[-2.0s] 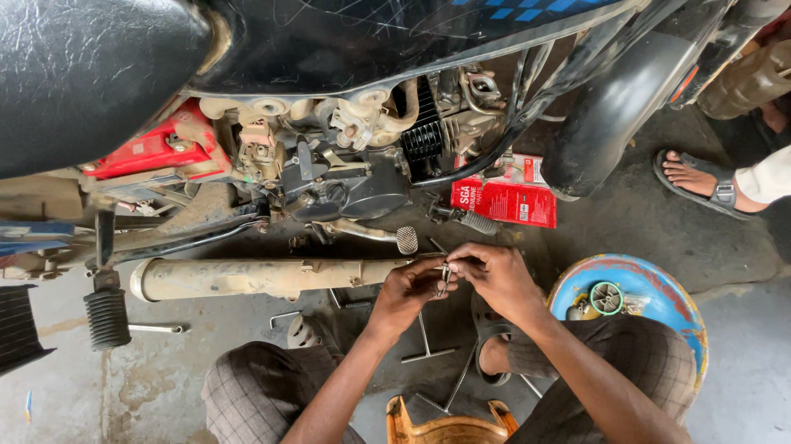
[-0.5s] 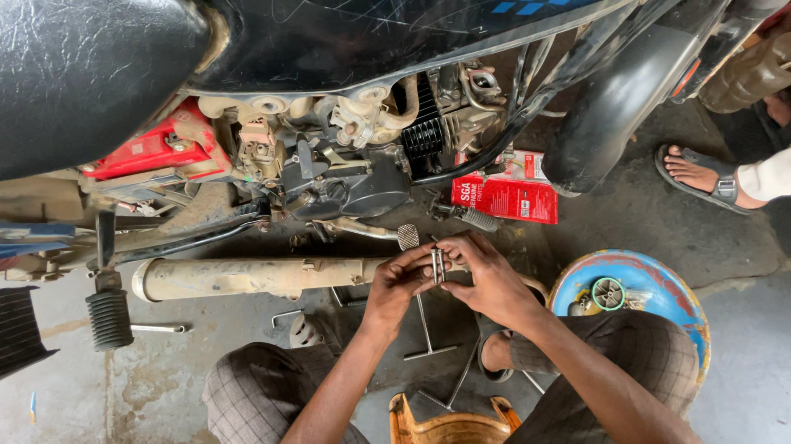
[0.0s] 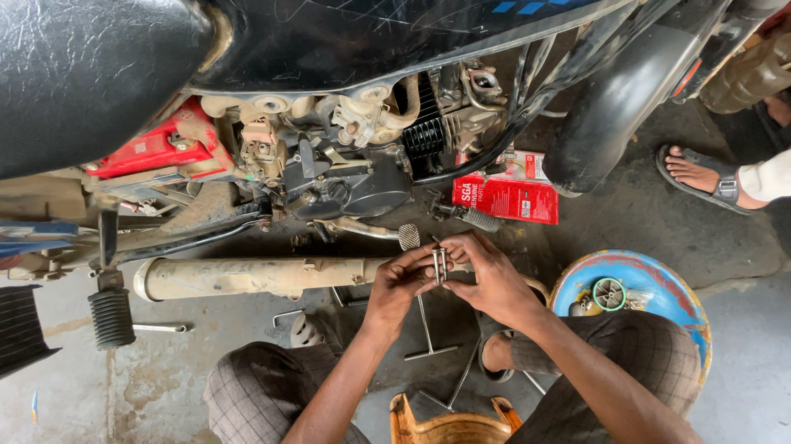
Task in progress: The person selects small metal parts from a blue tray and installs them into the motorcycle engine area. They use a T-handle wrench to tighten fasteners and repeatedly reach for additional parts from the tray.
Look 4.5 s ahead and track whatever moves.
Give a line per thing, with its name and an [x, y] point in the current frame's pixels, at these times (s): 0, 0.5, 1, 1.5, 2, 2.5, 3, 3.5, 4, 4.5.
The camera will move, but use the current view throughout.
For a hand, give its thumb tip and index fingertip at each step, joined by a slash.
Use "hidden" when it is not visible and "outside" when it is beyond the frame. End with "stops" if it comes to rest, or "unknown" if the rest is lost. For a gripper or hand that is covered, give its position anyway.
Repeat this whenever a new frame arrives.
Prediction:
bunch of long steel bolts: [440, 265] [438, 266] [439, 265] [433, 264] [417, 261] [394, 236] [391, 244] [381, 241] [386, 247] [385, 256]
left hand: [434, 273]/[437, 246] [432, 276]/[436, 248] [428, 274]/[435, 245] [425, 272]/[431, 246] [423, 273]/[416, 251] [400, 244]/[389, 226] [366, 236]/[386, 225] [361, 231]/[377, 221] [367, 237]/[382, 229] [349, 229]/[384, 235]
right hand: [444, 284]/[445, 243] [443, 285]/[443, 243] [452, 283]/[447, 229] [461, 267]/[458, 224] [439, 230]/[437, 216] [402, 170]/[408, 163] [403, 161]/[404, 158] [412, 222]/[403, 208] [401, 233]/[390, 222] [381, 253]/[376, 233]

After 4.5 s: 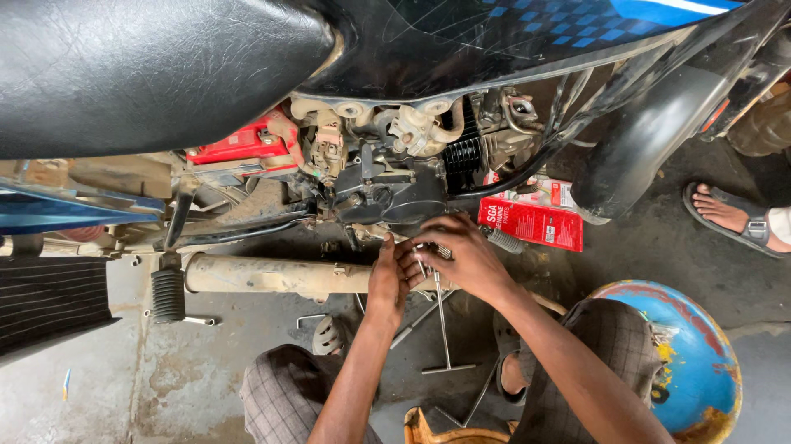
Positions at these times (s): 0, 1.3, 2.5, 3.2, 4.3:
bunch of long steel bolts: [419, 263] [419, 268] [419, 273] [417, 263] [360, 283]
left hand: [386, 236]/[418, 244] [376, 247]/[412, 252] [378, 249]/[415, 255] [416, 271]/[412, 245] [356, 271]/[360, 263]
right hand: [417, 258]/[414, 240] [447, 199]/[451, 193] [439, 190]/[442, 183] [432, 244]/[424, 241] [419, 212]/[414, 199]

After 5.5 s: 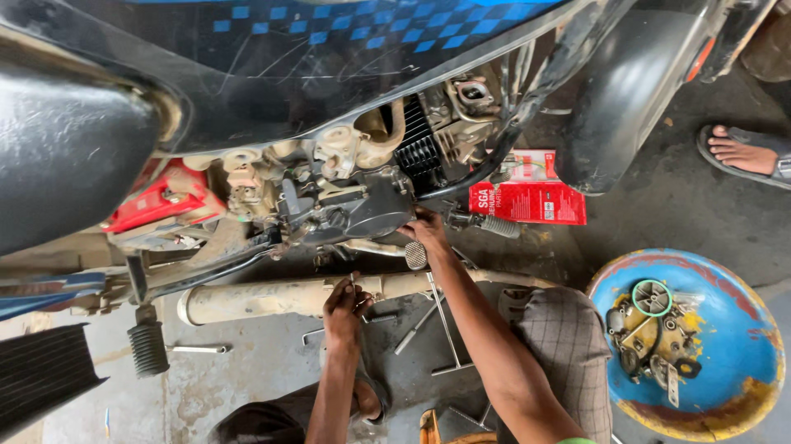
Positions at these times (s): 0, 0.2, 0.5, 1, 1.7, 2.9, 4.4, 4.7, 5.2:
bunch of long steel bolts: [353, 286] [357, 286] [357, 282] [354, 279] [356, 279] [388, 237] hidden hidden hidden
left hand: [350, 286]/[354, 275] [356, 285]/[360, 273] [356, 284]/[359, 270] [351, 286]/[353, 267] [354, 286]/[357, 269] [389, 247]/[387, 234] [405, 195]/[397, 190] [405, 188]/[394, 170] [371, 279]/[359, 262]
right hand: [398, 208]/[395, 197] [400, 217]/[397, 200] [399, 205]/[394, 192] [406, 201]/[419, 181] [389, 225]/[378, 226] [392, 186]/[397, 180] [726, 307]/[719, 302] [690, 395]/[694, 389] [563, 295]/[551, 274]

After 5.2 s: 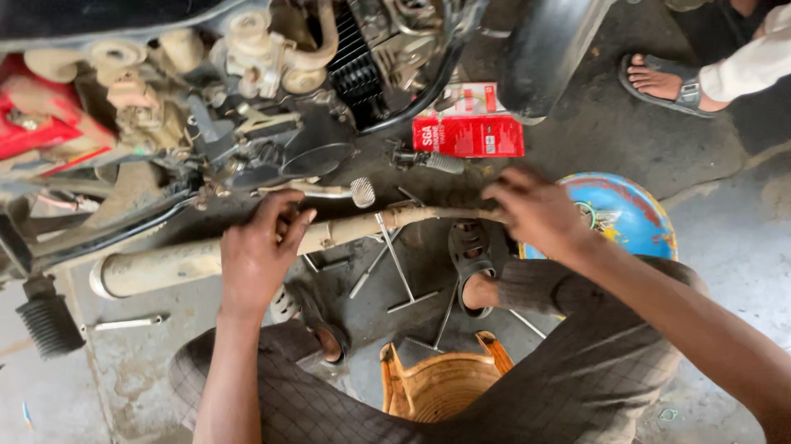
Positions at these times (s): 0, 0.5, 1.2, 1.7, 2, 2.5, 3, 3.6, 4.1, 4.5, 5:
bunch of long steel bolts: hidden hidden hidden hidden hidden hidden hidden hidden [259, 198] [236, 160] [241, 165]
steel T-handle socket wrench: [528, 323] [528, 323] [521, 318] [603, 281] [669, 252] [322, 273] [282, 249] [277, 244] [305, 278] [352, 286] [365, 284]
left hand: [312, 217]/[296, 200] [253, 222]/[230, 198] [264, 259]/[247, 236] [303, 240]/[295, 227] [328, 236]/[322, 232] [329, 225]/[339, 219] [323, 237]/[325, 237] [312, 232]/[318, 229] [267, 202]/[252, 184] [274, 182]/[236, 161] [249, 171]/[246, 161]
right hand: [506, 218]/[494, 198] [500, 236]/[495, 217] [518, 318]/[525, 315] [558, 302]/[566, 289] [685, 198]/[683, 206] [365, 316]/[366, 312] [309, 296]/[316, 294] [303, 285]/[307, 286] [338, 309]/[348, 302] [383, 305]/[388, 300] [392, 301]/[398, 299]

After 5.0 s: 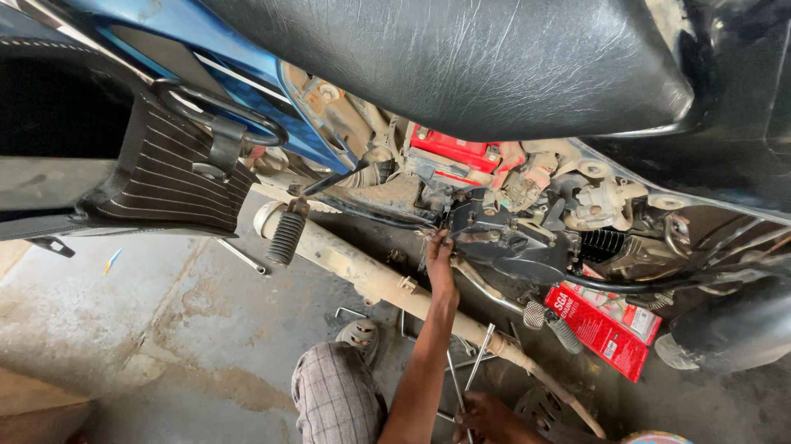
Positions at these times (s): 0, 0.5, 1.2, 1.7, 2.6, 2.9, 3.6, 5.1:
bunch of long steel bolts: [444, 228] [443, 228] [439, 237] [437, 238] [444, 233] [432, 238] hidden outside
steel T-handle socket wrench: [457, 385] [458, 391] [456, 393] [457, 393] [458, 397] [451, 398] [433, 390] [456, 404]
left hand: [447, 236]/[447, 228] [444, 228]/[446, 227] [444, 240]/[442, 231] [443, 240]/[444, 235] [446, 244]/[443, 231] [434, 237]/[440, 235] [378, 309]/[372, 306] outside
right hand: [456, 417]/[460, 419] [458, 418]/[463, 422] [458, 417]/[460, 419] [459, 419]/[460, 421] [458, 416]/[460, 420] [454, 426]/[462, 416] [447, 414]/[454, 408] [554, 441]/outside

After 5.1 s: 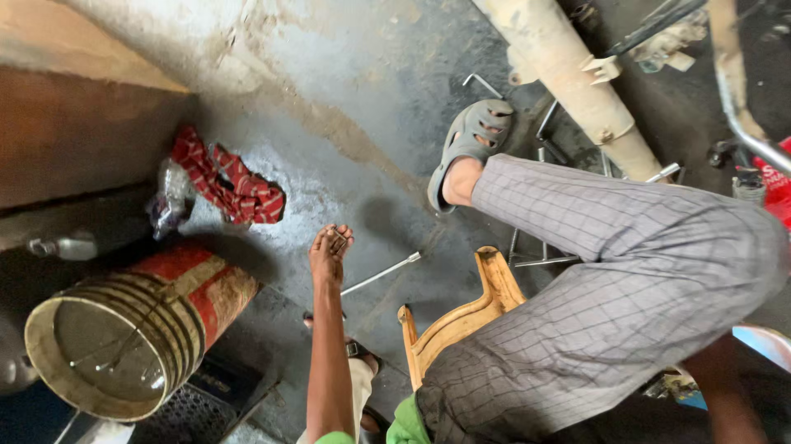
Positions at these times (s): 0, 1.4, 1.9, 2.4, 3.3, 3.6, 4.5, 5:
bunch of long steel bolts: [332, 243] hidden hidden hidden [783, 252] [765, 233] outside outside
single long steel bolt: hidden hidden hidden hidden outside [775, 237] [764, 220] [761, 221]
right hand: [665, 300]/[664, 306] [712, 412]/[708, 406] [666, 385]/[669, 399] [641, 391]/[633, 395] outside outside [788, 232]/outside [784, 233]/[787, 225]

